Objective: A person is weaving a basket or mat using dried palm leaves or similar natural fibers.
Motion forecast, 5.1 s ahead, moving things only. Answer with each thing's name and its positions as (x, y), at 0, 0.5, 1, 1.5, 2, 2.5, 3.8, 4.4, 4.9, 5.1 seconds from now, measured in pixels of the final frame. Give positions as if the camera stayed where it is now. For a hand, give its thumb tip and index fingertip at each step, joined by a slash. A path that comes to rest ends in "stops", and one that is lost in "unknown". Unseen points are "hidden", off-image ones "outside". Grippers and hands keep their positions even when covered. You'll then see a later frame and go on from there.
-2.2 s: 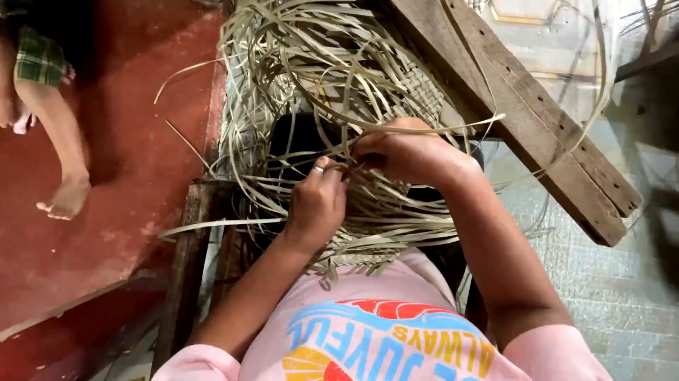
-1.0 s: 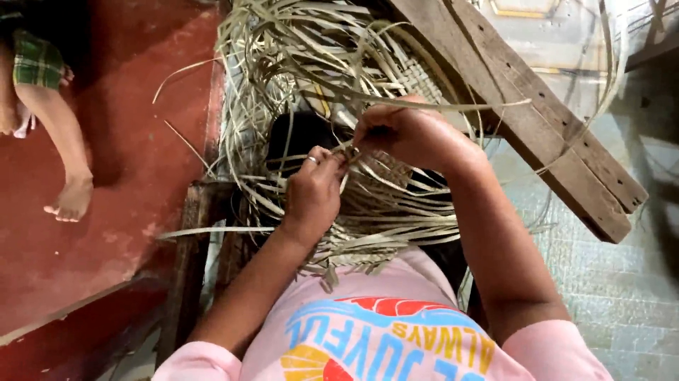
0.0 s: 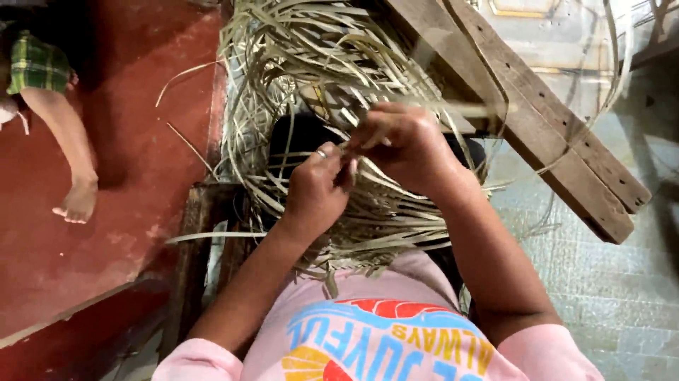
partly woven palm leaf mat with loose strips: (375, 180) (376, 174) (373, 176) (380, 182) (384, 174) (380, 173) (385, 170) (384, 173) (388, 171) (382, 170)
left hand: (350, 159)/(356, 159) (361, 163)/(363, 163) (332, 165)/(341, 166) (359, 167)/(363, 165) (362, 153)/(363, 151) (378, 156)/(370, 153) (369, 145)/(366, 143) (373, 146)/(367, 149) (367, 149)/(363, 150) (368, 163)/(359, 157)
right hand: (347, 152)/(354, 151) (396, 183)/(396, 184) (377, 186)/(389, 191) (362, 157)/(372, 165) (368, 145)/(368, 140) (386, 182)/(387, 171) (402, 181)/(412, 137) (425, 178)/(413, 152) (380, 164)/(377, 165) (382, 143)/(372, 140)

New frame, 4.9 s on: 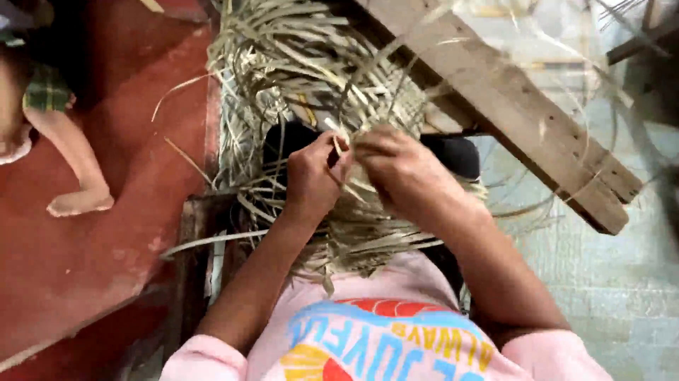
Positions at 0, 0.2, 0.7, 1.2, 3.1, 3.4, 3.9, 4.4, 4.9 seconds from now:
left hand: (349, 154)/(345, 155) (351, 168)/(342, 162) (348, 182)/(345, 174) (357, 175)/(351, 144) (172, 179)/(134, 157) (85, 138)/(115, 113) (342, 164)/(333, 159) (343, 165)/(343, 165) (343, 161)/(346, 155)
right hand: (359, 169)/(356, 170) (363, 147)/(353, 144) (357, 148)/(349, 147) (352, 152)/(351, 151) (481, 174)/(488, 151) (364, 216)/(358, 206) (364, 171)/(351, 157) (379, 186)/(377, 191) (355, 167)/(356, 169)

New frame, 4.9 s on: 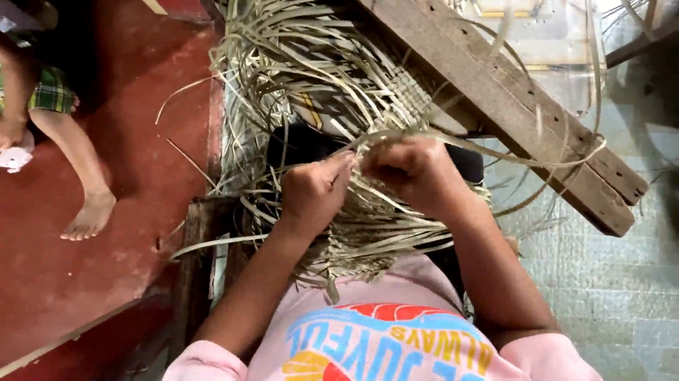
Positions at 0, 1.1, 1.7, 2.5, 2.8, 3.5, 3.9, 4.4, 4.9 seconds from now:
left hand: (352, 165)/(355, 159) (352, 161)/(354, 163) (350, 154)/(344, 157) (354, 156)/(353, 156) (356, 157)/(358, 153) (354, 151)/(354, 154) (359, 149)/(359, 150) (361, 149)/(362, 144) (363, 147)/(365, 144)
right hand: (365, 171)/(366, 173) (363, 178)/(374, 171) (381, 163)/(379, 158) (358, 168)/(367, 169) (358, 159)/(382, 167) (381, 154)/(386, 146) (362, 142)/(369, 136) (390, 148)/(395, 136) (378, 153)/(395, 169)

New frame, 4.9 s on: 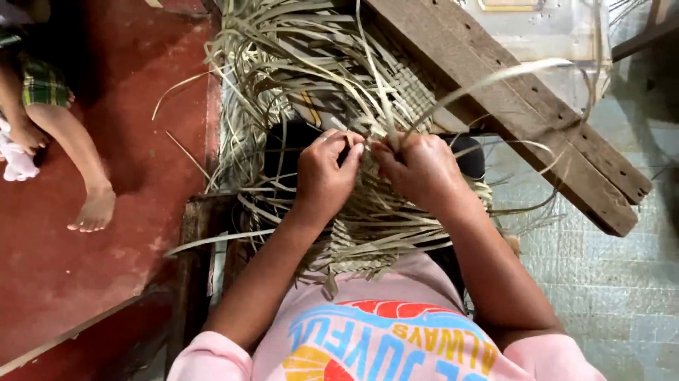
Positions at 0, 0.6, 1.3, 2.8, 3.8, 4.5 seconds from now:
partly woven palm leaf mat with loose strips: (372, 171) (379, 167) (370, 170) (376, 169) (376, 177) (378, 194)
left hand: (361, 145)/(364, 141) (358, 141)/(359, 147) (323, 95)/(327, 95) (388, 233)/(375, 233) (348, 242)/(345, 250) (356, 271)/(348, 280)
right hand: (377, 151)/(394, 168) (445, 215)/(500, 152) (377, 170)/(379, 174) (358, 142)/(356, 139) (356, 208)/(369, 199) (386, 306)/(356, 251)

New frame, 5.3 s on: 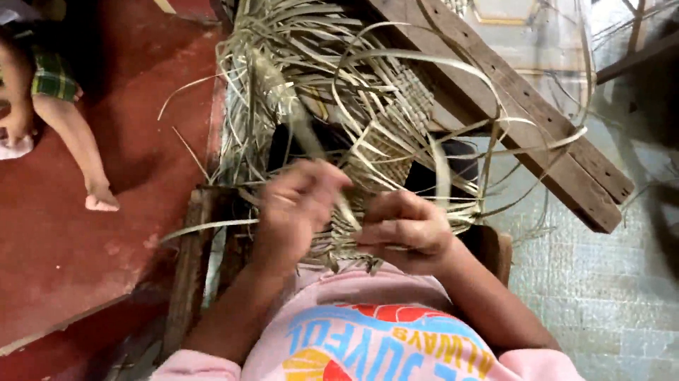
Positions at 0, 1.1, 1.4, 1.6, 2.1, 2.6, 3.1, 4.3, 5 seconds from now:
left hand: (333, 175)/(342, 180) (347, 142)/(343, 135) (362, 149)/(349, 144) (354, 146)/(348, 143) (344, 155)/(345, 147) (346, 155)/(342, 151) (354, 153)/(345, 145) (356, 143)/(362, 142) (361, 143)/(364, 146)
right hand: (370, 241)/(365, 237) (280, 298)/(271, 275) (387, 162)/(381, 162) (387, 129)/(386, 125) (360, 138)/(359, 134) (353, 141)/(361, 147) (356, 139)/(360, 137) (366, 153)/(370, 146) (374, 157)/(376, 155)

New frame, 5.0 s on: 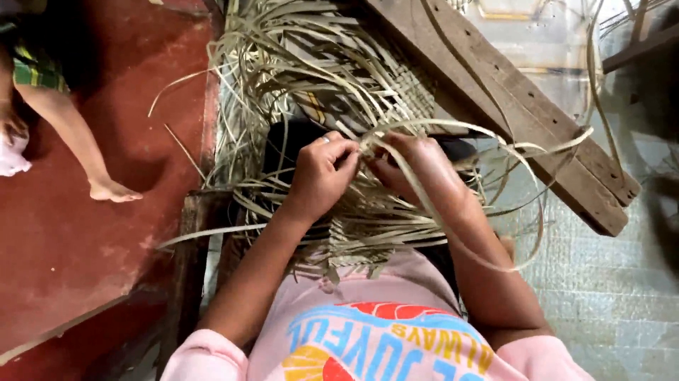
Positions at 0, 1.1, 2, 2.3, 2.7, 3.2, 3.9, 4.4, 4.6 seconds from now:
partly woven palm leaf mat with loose strips: (373, 175) (376, 173) (382, 172) (382, 173) (381, 173) (380, 172) (390, 171) stops
left hand: (360, 152)/(363, 154) (362, 160)/(351, 147) (365, 153)/(360, 153) (366, 147)/(363, 148) (364, 149)/(368, 141) (372, 139)/(369, 142) (372, 139)/(363, 152) (378, 141)/(365, 150) (374, 148)/(367, 155)
right hand: (374, 166)/(375, 163) (361, 153)/(366, 154) (362, 144)/(400, 141) (354, 141)/(366, 139) (378, 176)/(391, 174) (379, 151)/(392, 143) (413, 159)/(434, 86) (431, 117)/(421, 78) (375, 141)/(361, 123)

